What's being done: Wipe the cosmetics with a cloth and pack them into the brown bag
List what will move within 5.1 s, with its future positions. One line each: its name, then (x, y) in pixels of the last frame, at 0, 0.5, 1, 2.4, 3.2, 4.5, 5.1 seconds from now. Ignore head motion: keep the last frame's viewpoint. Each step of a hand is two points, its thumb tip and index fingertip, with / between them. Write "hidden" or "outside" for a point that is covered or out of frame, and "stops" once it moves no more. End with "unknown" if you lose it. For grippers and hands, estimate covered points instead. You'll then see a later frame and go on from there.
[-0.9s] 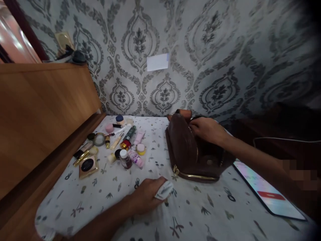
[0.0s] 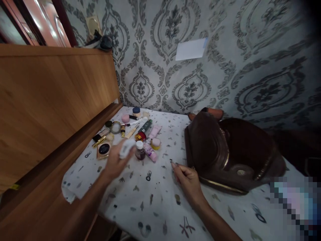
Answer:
white cloth: (127, 148) (107, 148) (168, 167) (187, 191) (186, 177) (164, 159) (166, 165)
square gold compact with glitter lid: (104, 150) (109, 151) (181, 169) (186, 169) (184, 166) (177, 177) (184, 176)
left hand: (135, 147)/(134, 150) (112, 155)/(107, 148) (179, 185)/(172, 162) (184, 181)/(186, 181) (182, 179)/(190, 175) (172, 155)/(169, 155) (170, 163)/(172, 159)

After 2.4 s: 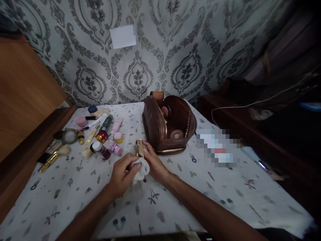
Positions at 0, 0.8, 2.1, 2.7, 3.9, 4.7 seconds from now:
white cloth: (141, 169) (138, 158) (120, 151) (124, 155) (125, 156) (142, 169)
square gold compact with glitter lid: (140, 151) (137, 149) (132, 162) (141, 157) (141, 156) (140, 154)
left hand: (138, 162)/(140, 161) (137, 161)/(140, 155) (124, 144)/(125, 145) (127, 151)/(129, 147) (129, 153)/(129, 149) (139, 171)/(146, 175)
right hand: (143, 148)/(139, 143) (139, 155)/(135, 144) (133, 180)/(130, 150) (146, 146)/(135, 149) (147, 144)/(136, 146) (146, 145)/(134, 145)

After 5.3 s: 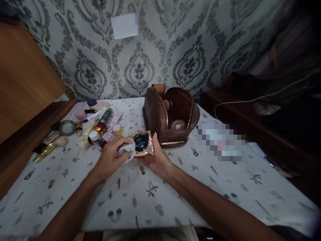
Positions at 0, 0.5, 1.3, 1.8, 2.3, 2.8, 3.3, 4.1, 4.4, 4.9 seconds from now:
white cloth: (127, 151) (142, 158) (144, 164) (146, 160) (138, 159) (127, 147) (130, 145) (128, 145) (132, 147) (127, 146)
square gold compact with glitter lid: (142, 144) (142, 143) (140, 144) (140, 144) (144, 141) (142, 148) (142, 144) (133, 167) (132, 176) (140, 150)
left hand: (127, 150)/(132, 147) (136, 160)/(148, 158) (137, 166)/(149, 164) (141, 163)/(149, 162) (132, 158)/(142, 159) (122, 147)/(128, 142) (126, 148)/(132, 139) (127, 143)/(129, 141) (133, 146)/(134, 145) (131, 145)/(132, 135)
right hand: (152, 132)/(137, 132) (152, 133)/(135, 133) (148, 135)/(136, 134) (148, 133)/(135, 140) (152, 132)/(135, 136) (145, 136)/(136, 143) (147, 133)/(139, 140) (131, 171)/(128, 138) (127, 189)/(124, 145) (145, 136)/(137, 145)

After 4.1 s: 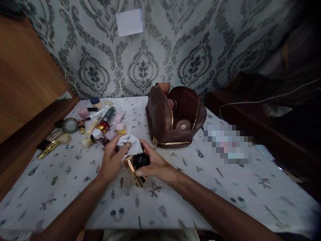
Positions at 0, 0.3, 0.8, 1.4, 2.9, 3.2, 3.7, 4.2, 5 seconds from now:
white cloth: (131, 144) (135, 147) (131, 145) (140, 151) (138, 157) (139, 158) (136, 149) (132, 145) (130, 143)
square gold compact with glitter lid: (137, 167) (135, 176) (143, 150) (143, 144) (148, 139) (147, 141) (144, 150) (146, 141) (146, 143)
left hand: (130, 142)/(132, 140) (136, 146)/(137, 144) (134, 144)/(135, 134) (134, 155)/(148, 147) (132, 158)/(146, 160) (134, 158)/(146, 158) (129, 154)/(145, 143) (128, 148)/(137, 137) (126, 145)/(134, 133)
right hand: (135, 172)/(131, 137) (130, 189)/(127, 144) (149, 136)/(141, 144) (149, 135)/(144, 140) (155, 131)/(143, 135) (154, 131)/(141, 136) (146, 137)/(139, 143) (153, 132)/(142, 134) (150, 135)/(142, 137)

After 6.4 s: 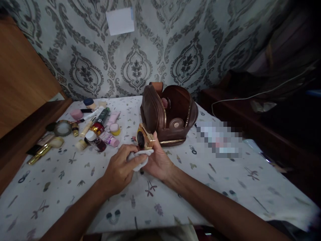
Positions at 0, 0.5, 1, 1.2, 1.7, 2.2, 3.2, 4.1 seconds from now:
white cloth: (141, 159) (138, 160) (123, 149) (121, 144) (129, 146) (138, 160) (126, 163) (131, 165)
square gold compact with glitter lid: (145, 139) (141, 138) (141, 144) (142, 149) (147, 142) (146, 142) (133, 137) (179, 90)
left hand: (133, 160)/(147, 157) (130, 159)/(143, 159) (117, 152)/(130, 144) (116, 147)/(127, 138) (125, 151)/(135, 140) (130, 163)/(144, 162) (127, 143)/(128, 139) (135, 151)/(137, 154)
right hand: (151, 130)/(138, 140) (150, 130)/(139, 141) (144, 134)/(134, 143) (142, 136)/(133, 147) (142, 137)/(139, 144) (142, 134)/(139, 137) (144, 137)/(142, 126) (182, 98)/(174, 87)

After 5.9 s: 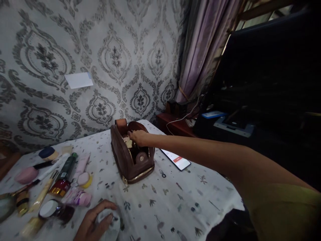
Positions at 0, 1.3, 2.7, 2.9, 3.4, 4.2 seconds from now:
white cloth: hidden (58, 236) hidden hidden outside outside
round frosted jar with gold lid: (5, 207) (5, 207) (5, 207) (2, 205) outside (85, 217)
right hand: (137, 142)/(131, 138) (88, 206)/(89, 207) (72, 224)/(67, 221) (73, 224)/(67, 221) (70, 226)/(67, 224) (79, 239)/(80, 209)

